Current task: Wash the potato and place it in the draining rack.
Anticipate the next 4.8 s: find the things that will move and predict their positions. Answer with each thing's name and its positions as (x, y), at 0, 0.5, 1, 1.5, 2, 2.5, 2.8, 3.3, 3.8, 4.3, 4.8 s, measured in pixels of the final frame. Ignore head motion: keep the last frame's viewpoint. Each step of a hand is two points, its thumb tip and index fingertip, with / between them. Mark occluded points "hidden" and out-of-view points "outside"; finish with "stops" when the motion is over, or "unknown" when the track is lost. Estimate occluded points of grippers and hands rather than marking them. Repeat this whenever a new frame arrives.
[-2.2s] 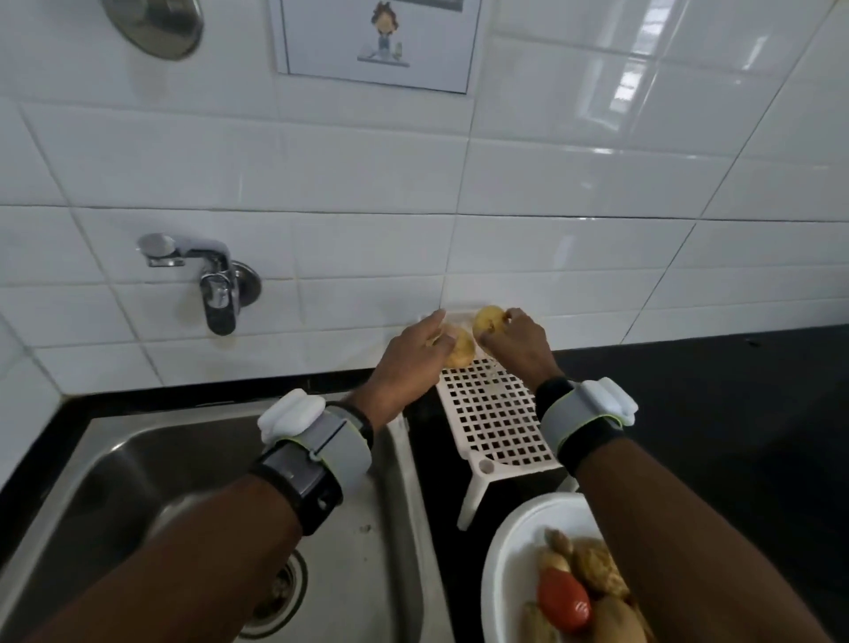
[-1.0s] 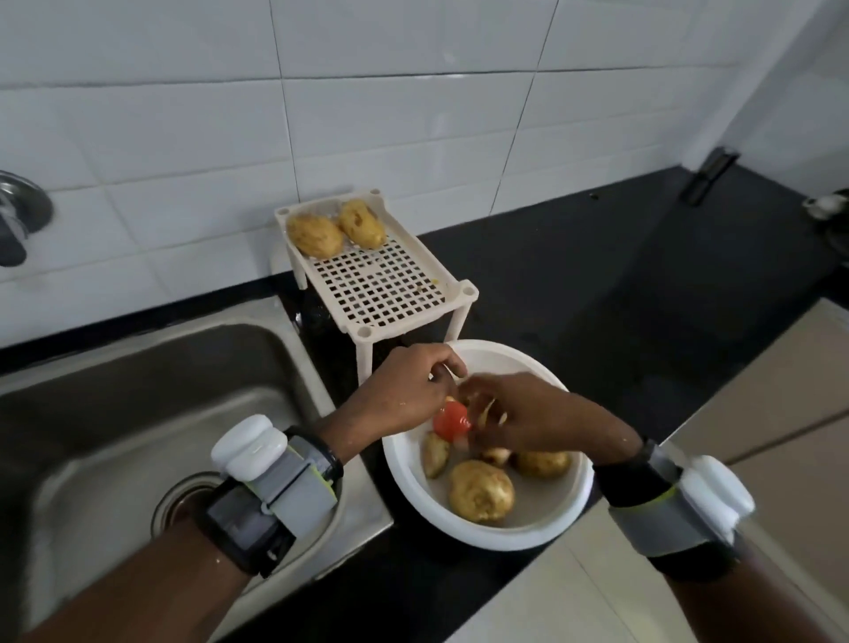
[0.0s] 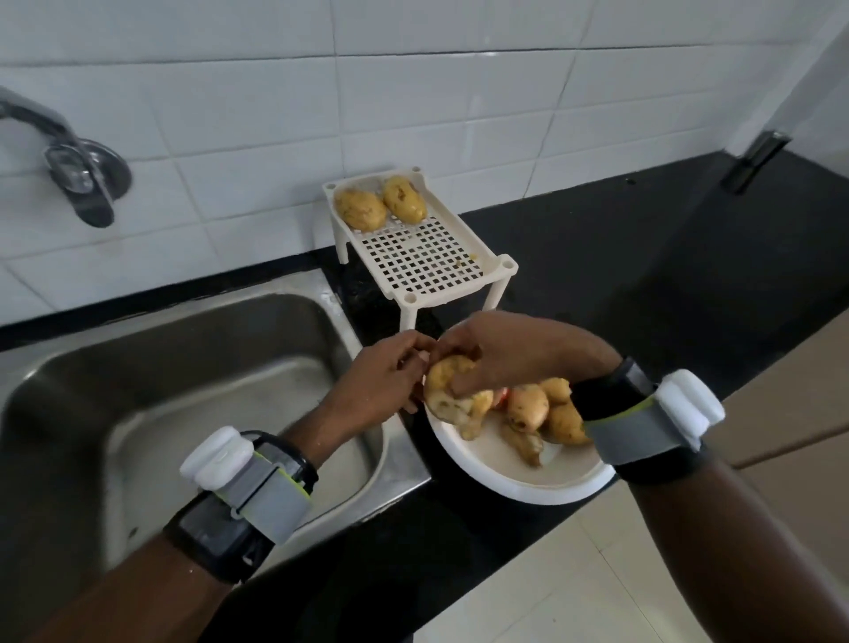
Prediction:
round potato with a pale cut patch: (455, 387) (203, 344) (123, 311) (131, 311) (130, 335) (142, 360) (158, 343) (144, 317) (148, 324) (123, 317) (121, 310)
chrome tap lever: (85, 191) (85, 191) (86, 186) (63, 171) (53, 181) (63, 193) stops
left hand: (422, 352)/(439, 354) (157, 324)/(194, 337) (73, 194)/(45, 184) (88, 171)/(82, 182) (80, 170)/(78, 200) (139, 318)/(170, 325) (133, 303)/(178, 325) (113, 296)/(153, 312) (131, 281)/(151, 298) (117, 291)/(148, 305) (89, 269)/(117, 290)
right hand: (449, 388)/(427, 368) (185, 349)/(192, 324) (85, 315)/(129, 297) (95, 318)/(137, 296) (96, 342)/(135, 321) (135, 334)/(115, 340) (156, 304)/(143, 332) (125, 304)/(146, 300) (135, 274)/(119, 327) (114, 302)/(119, 300) (120, 269)/(120, 322)

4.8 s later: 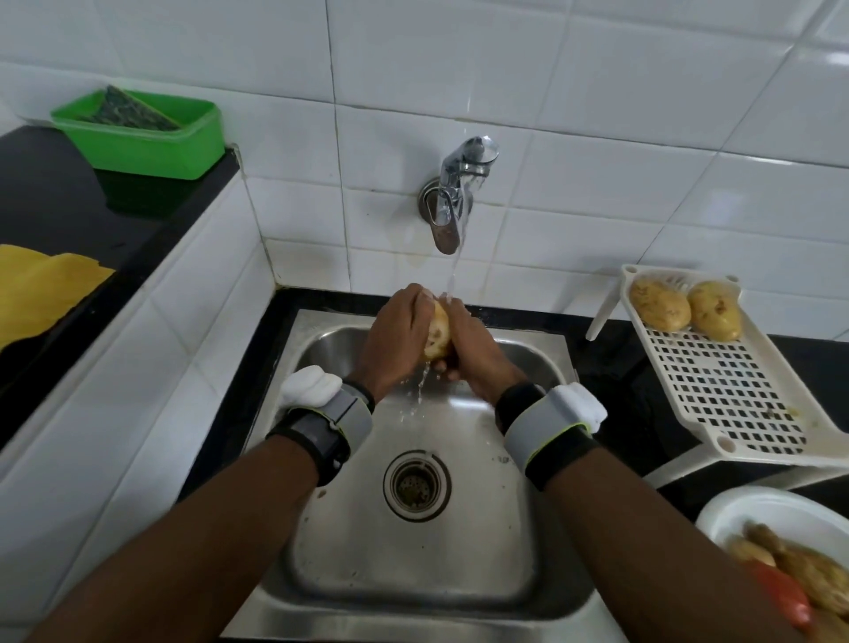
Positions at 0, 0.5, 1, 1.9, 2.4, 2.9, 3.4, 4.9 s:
round potato with a pale cut patch: (435, 331) (432, 326) (441, 328) (446, 322) (435, 327) (443, 329) (440, 322) (447, 319)
left hand: (426, 288)/(431, 309) (419, 292)/(433, 317) (424, 290)/(434, 313) (437, 280)/(442, 302) (437, 278)/(434, 305) (432, 285)/(442, 310) (437, 295)/(444, 309) (423, 251)/(444, 191)
right hand: (444, 295)/(421, 336) (442, 315)/(437, 306) (455, 304)/(449, 318) (469, 280)/(434, 329) (447, 291)/(428, 313) (459, 291)/(440, 330) (440, 316)/(434, 304) (421, 330)/(452, 288)

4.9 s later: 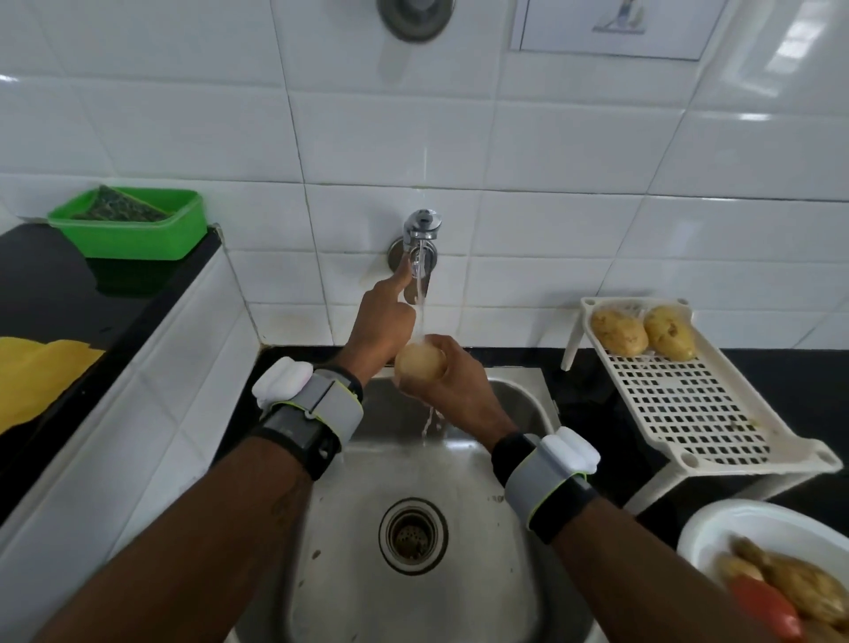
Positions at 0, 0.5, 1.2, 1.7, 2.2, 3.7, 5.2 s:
round potato with a pale cut patch: (419, 366) (413, 369) (415, 390) (500, 404) (660, 349) (663, 365) (663, 365)
smooth tan potato: hidden hidden hidden outside outside outside (431, 373)
left hand: (393, 305)/(407, 250) (431, 367)/(417, 353) (439, 389)/(420, 375) (506, 379)/(489, 379) (626, 343)/(615, 338) outside (414, 299)/(399, 276)
right hand: (396, 378)/(423, 336) (397, 395)/(412, 342) (401, 423)/(412, 368) (482, 434)/(496, 387) (654, 380)/(671, 327) outside/(811, 610) (416, 356)/(426, 356)

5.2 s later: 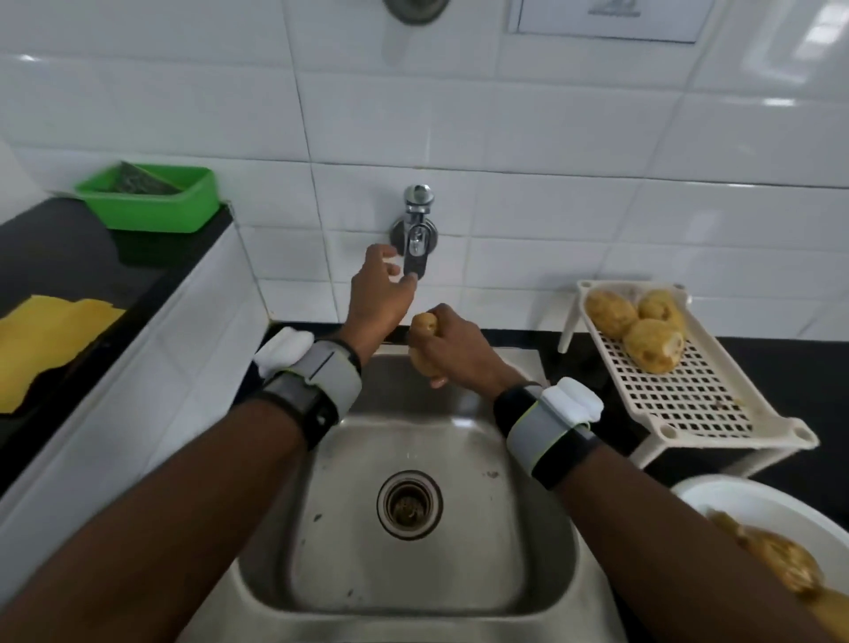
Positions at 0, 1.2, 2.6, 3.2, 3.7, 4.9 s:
smooth tan potato: (423, 341) (411, 346) hidden (410, 350) (404, 335) (411, 345)
left hand: (411, 273)/(398, 252) (408, 324)/(405, 320) (403, 331)/(406, 342) (413, 305)/(405, 326) (391, 319)/(400, 349) (408, 313)/(407, 331)
right hand: (410, 326)/(421, 327) (393, 369)/(410, 337) (416, 343)/(413, 360) (416, 323)/(398, 357) (407, 330)/(408, 350) (422, 321)/(401, 358)

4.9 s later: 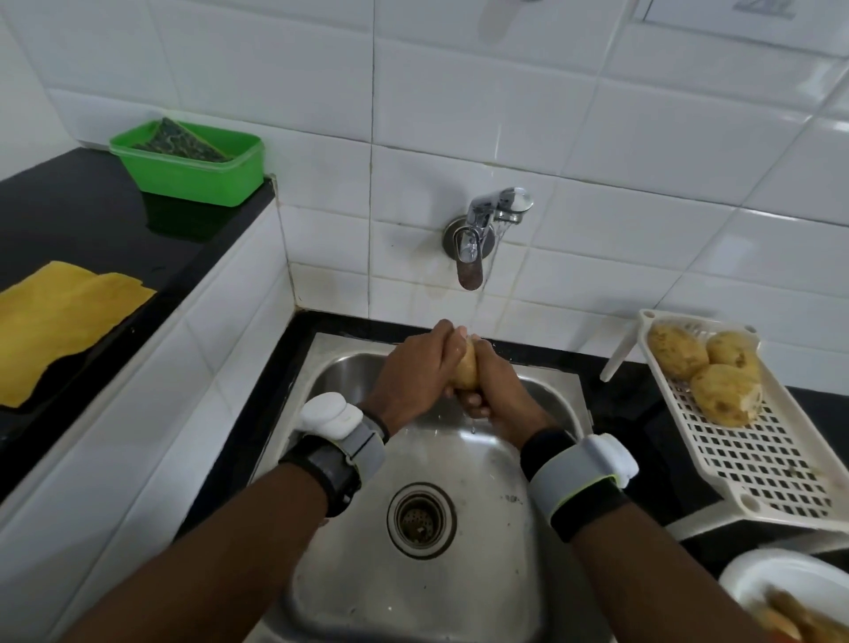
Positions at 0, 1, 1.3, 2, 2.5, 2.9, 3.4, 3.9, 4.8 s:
smooth tan potato: (464, 365) (449, 344) (466, 345) (456, 348) (460, 355) (447, 369) (457, 362) (469, 360) (609, 370)
left hand: (462, 327)/(456, 346) (438, 323)/(447, 328) (460, 322)/(475, 329) (444, 316)/(450, 332) (455, 333)/(464, 327) (437, 297)/(457, 310) (450, 277)/(474, 228) (483, 344)/(465, 334) (612, 345)/(590, 341)
right hand: (473, 335)/(445, 374) (469, 339)/(445, 355) (459, 341)/(460, 331) (468, 324)/(456, 347) (469, 339)/(443, 354) (431, 376)/(450, 351) (444, 362)/(465, 347) (456, 378)/(469, 346) (593, 387)/(613, 348)

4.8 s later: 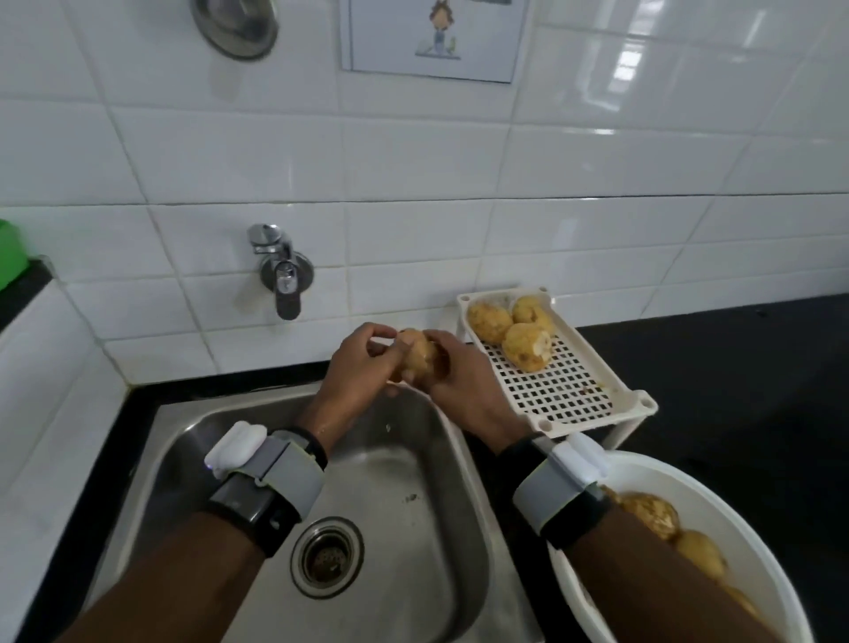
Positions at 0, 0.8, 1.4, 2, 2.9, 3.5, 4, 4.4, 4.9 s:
smooth tan potato: (418, 355) (561, 337) stops
mottled brown potato: (647, 516) (647, 516) (647, 516) (646, 504) (321, 399) (303, 392) (300, 401) (307, 437) (301, 416)
left hand: (410, 334)/(398, 336) (493, 324)/(493, 321) (651, 431)/(651, 421) (610, 456)/(612, 445) (287, 302)/(271, 272) (262, 278)/(268, 290) (266, 305)/(269, 313) (287, 405)/(308, 417) (287, 404)/(300, 414)
right hand: (405, 374)/(416, 336) (571, 353)/(569, 314) (663, 446)/(652, 429) (655, 525)/(640, 476) (313, 383)/(301, 382) (289, 368)/(288, 369) (286, 382)/(286, 379) (291, 413)/(289, 433) (295, 407)/(284, 416)

